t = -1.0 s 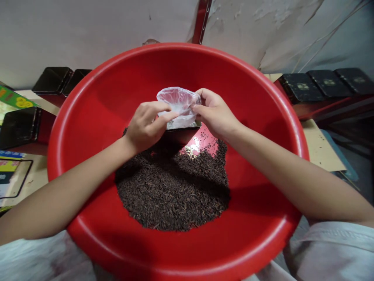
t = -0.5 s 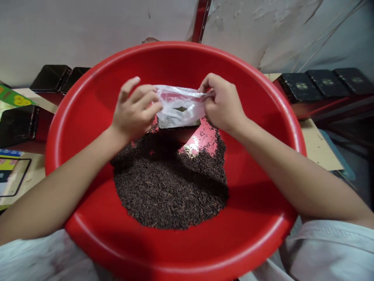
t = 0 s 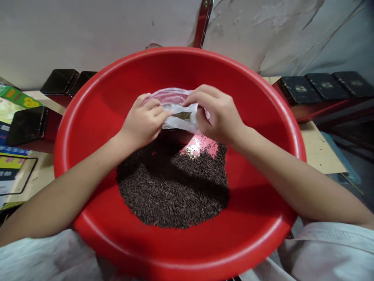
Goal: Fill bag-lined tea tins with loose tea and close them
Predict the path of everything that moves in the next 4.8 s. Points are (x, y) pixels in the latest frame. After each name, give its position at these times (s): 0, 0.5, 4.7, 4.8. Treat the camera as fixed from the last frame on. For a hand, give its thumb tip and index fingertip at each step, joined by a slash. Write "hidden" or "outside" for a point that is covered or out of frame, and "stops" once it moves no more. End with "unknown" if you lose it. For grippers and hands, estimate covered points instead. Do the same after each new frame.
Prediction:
clear plastic liner bag: (175, 108) (185, 111) (186, 132) (188, 136)
left hand: (165, 122)/(174, 113) (154, 116)/(152, 91) (163, 137)/(164, 114) (164, 138)/(166, 115)
right hand: (199, 108)/(182, 108) (194, 127)/(179, 123) (169, 176)/(170, 162) unknown

